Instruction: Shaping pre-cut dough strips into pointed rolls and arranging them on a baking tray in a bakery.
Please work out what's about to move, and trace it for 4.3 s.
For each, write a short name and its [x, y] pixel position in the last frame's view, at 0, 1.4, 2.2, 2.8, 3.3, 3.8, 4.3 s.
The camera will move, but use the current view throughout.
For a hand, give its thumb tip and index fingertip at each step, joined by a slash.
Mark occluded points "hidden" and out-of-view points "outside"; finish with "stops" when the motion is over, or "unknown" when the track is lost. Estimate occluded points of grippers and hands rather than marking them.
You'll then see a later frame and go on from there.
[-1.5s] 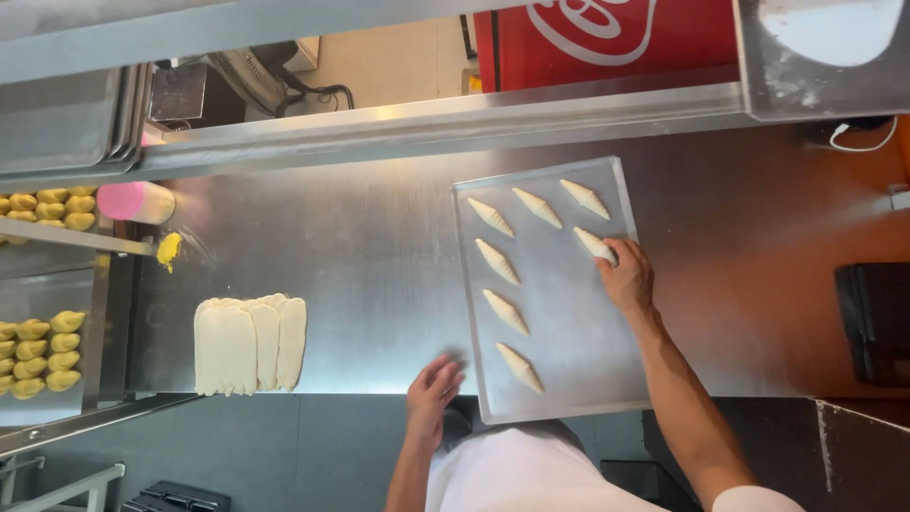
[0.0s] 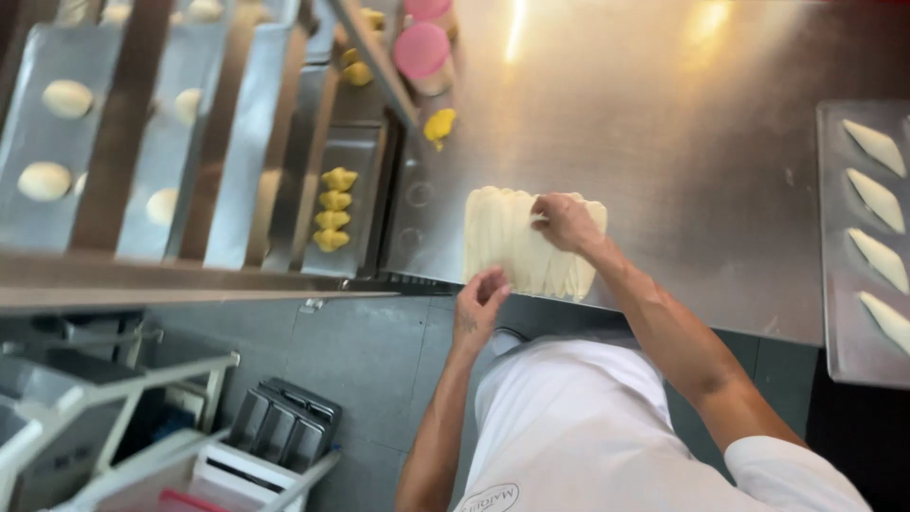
pale dough piece: hidden [727, 230] [727, 227] [726, 222] [721, 256] [711, 283] [714, 224]
left hand: [511, 289]/[502, 272] [732, 267]/[739, 272] [730, 280]/[734, 286] [735, 279]/[725, 291] [729, 281]/[734, 283] [721, 307]/[726, 310] [726, 264]/[730, 266]
right hand: [536, 225]/[536, 212] [736, 187]/[730, 197] [719, 144]/[730, 128] [719, 130]/[732, 118] [706, 176]/[726, 157] [696, 212]/[719, 189] [715, 208]/[715, 189]

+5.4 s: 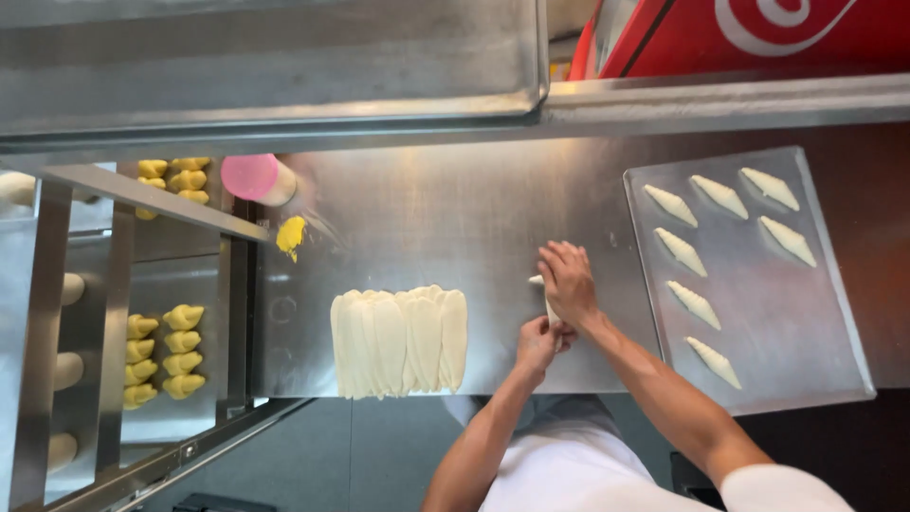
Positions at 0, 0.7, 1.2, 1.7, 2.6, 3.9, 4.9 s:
pale dough piece: [550, 299] [555, 339] [547, 291] [551, 343] [537, 327] [546, 283] [542, 303]
left hand: [564, 324]/[569, 325] [565, 372]/[571, 368] [559, 355]/[566, 356] [560, 380]/[567, 380] [553, 396]/[563, 395] [575, 335]/[585, 338] [548, 327]/[543, 322]
right hand: [541, 265]/[542, 251] [555, 345]/[551, 321] [519, 224]/[533, 208] [557, 343]/[547, 330] [520, 342]/[536, 312] [534, 256]/[542, 240] [547, 276]/[547, 273]

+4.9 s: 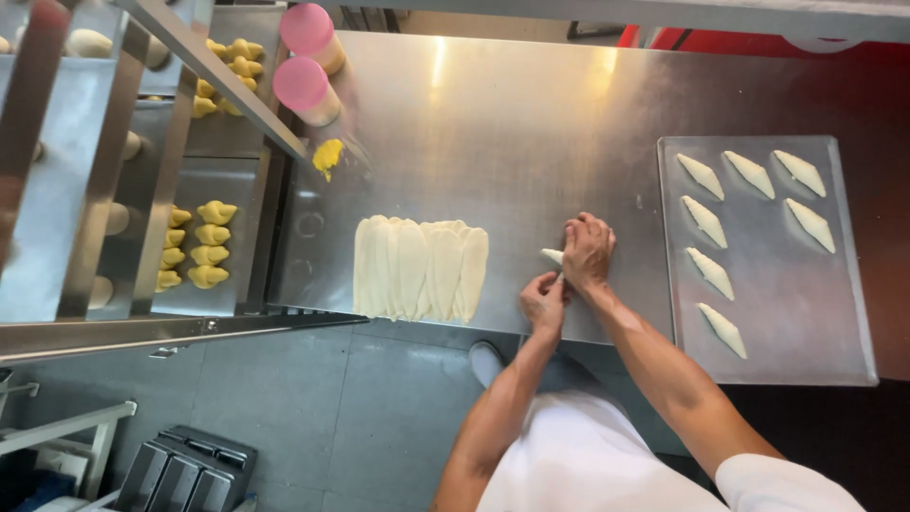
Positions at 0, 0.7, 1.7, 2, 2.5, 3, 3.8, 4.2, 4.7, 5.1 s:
pale dough piece: [559, 259] [549, 276] [821, 271] [803, 265] [802, 275] [802, 275] [828, 268] [822, 269] [814, 269] [808, 269]
pale dough piece: hidden hidden hidden hidden hidden hidden hidden [470, 279] [466, 276] [501, 289]
left hand: [562, 281]/[558, 277] [568, 296]/[567, 290] [824, 285]/[783, 269] [736, 308]/[720, 295] [590, 340]/[578, 332] [606, 371]/[590, 361] [512, 455]/[511, 445] [378, 426]/[385, 417] [348, 392]/[349, 385] [501, 300]/[502, 308]
right hand: [570, 228]/[570, 227] [555, 275]/[551, 261] [833, 287]/[842, 270] [816, 280]/[824, 262] [804, 232]/[810, 215] [830, 253]/[841, 234] [825, 278]/[856, 255] [474, 269]/[472, 258] [453, 250]/[450, 234] [514, 260]/[513, 253]

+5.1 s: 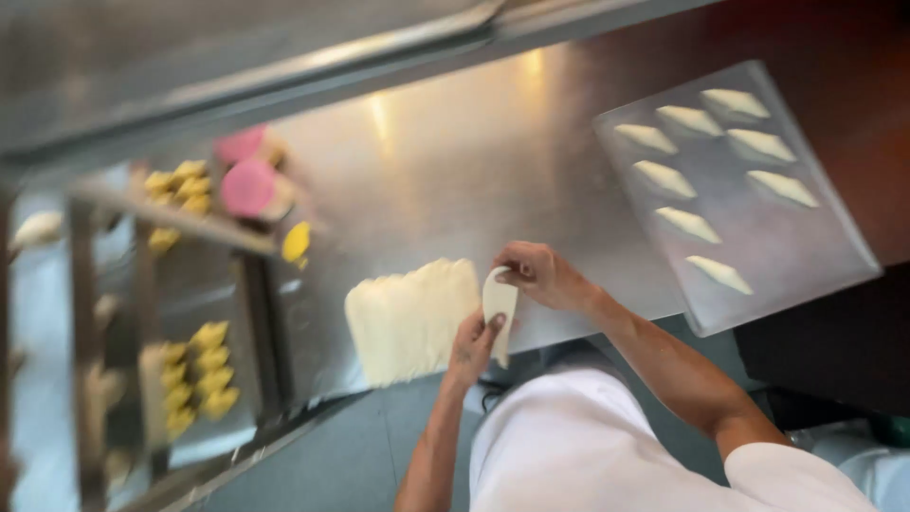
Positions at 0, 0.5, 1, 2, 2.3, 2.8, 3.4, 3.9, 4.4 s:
pale dough piece: [499, 306] [562, 249] [568, 262] [567, 288] [563, 265] [563, 257] [568, 268] [561, 250] [570, 291]
left hand: [504, 316]/[507, 322] [570, 262]/[575, 267] [581, 284]/[586, 285] [580, 297]/[582, 306] [581, 303]/[586, 303] [582, 304]/[588, 305] [581, 291]/[583, 291] [580, 279]/[586, 279] [591, 318]/[596, 316]
right hand: [501, 275]/[498, 269] [529, 184]/[534, 180] [558, 222]/[553, 219] [535, 234]/[539, 215] [523, 196]/[530, 177] [518, 184]/[530, 167] [572, 249]/[557, 244] [507, 191]/[507, 170] [571, 285]/[558, 268]

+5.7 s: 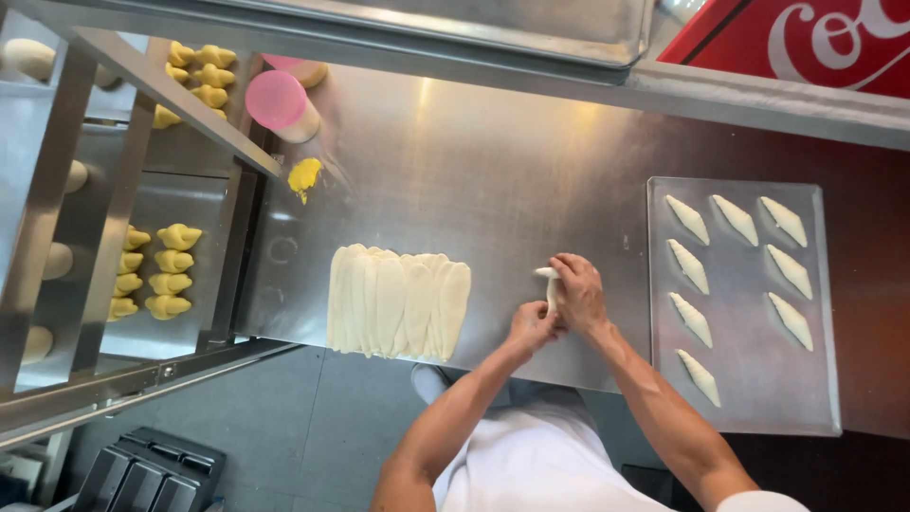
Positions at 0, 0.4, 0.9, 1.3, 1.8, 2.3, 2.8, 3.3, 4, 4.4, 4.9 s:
pale dough piece: [552, 284] [550, 289] [552, 301] [551, 278] [544, 330] [539, 278] [536, 312] [551, 274] [535, 274] [523, 312] [670, 350]
left hand: [558, 315]/[562, 315] [557, 352]/[562, 354] [560, 338]/[563, 330] [557, 335]/[563, 334] [552, 365]/[559, 363] [558, 316]/[566, 317] [546, 360]/[553, 359] [551, 297]/[549, 295] [542, 329]/[543, 323] [536, 336]/[540, 329] [677, 364]/[666, 338]
right hand: [558, 280]/[550, 261] [535, 211]/[547, 200] [563, 300]/[553, 282] [536, 214]/[544, 203] [546, 346]/[545, 316] [534, 243]/[538, 233] [527, 319]/[537, 292] [560, 286]/[557, 267] [534, 251]/[547, 236] [525, 318]/[527, 297] [765, 377]/[751, 346]

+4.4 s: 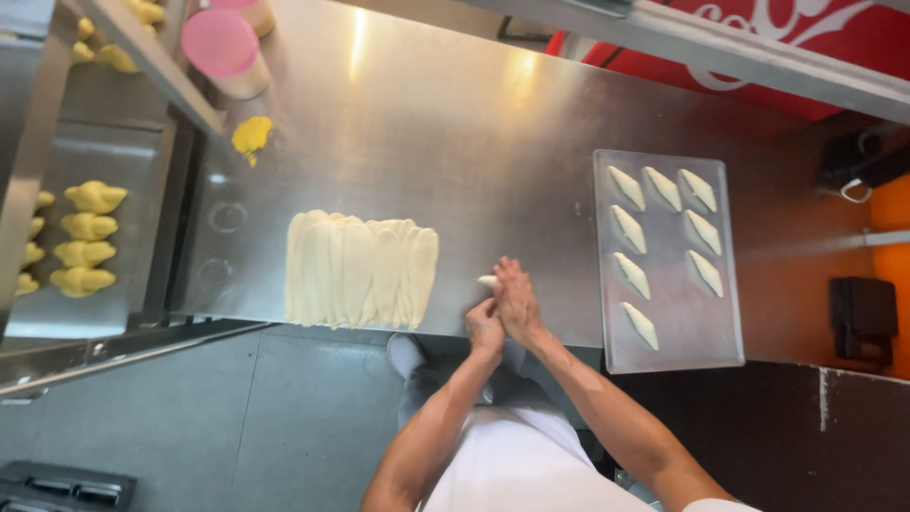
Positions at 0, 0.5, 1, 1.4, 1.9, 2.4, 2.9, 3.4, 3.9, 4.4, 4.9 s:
pale dough piece: [492, 282] [627, 304] [735, 333] [712, 316] [710, 323] stops
pale dough piece: hidden hidden hidden hidden hidden [418, 281] [442, 312] [514, 252] [509, 258] [506, 262] [501, 270]
left hand: [504, 305]/[507, 298] [636, 317]/[624, 295] [736, 345]/[719, 325] [692, 341]/[673, 321] [540, 356]/[531, 334] [399, 353]/[397, 327] [443, 321]/[439, 295] [520, 274]/[516, 279] [516, 291]/[515, 297] [513, 304]/[510, 309] [503, 320]/[503, 332]
right hand: [496, 286]/[495, 267] [710, 318]/[696, 294] [746, 350]/[753, 335] [712, 328]/[720, 312] [785, 346]/[803, 346] [431, 256]/[425, 231] [466, 298]/[461, 295] [507, 195]/[510, 195] [511, 214]/[505, 207] [508, 164]/[503, 165] [496, 168]/[505, 160]

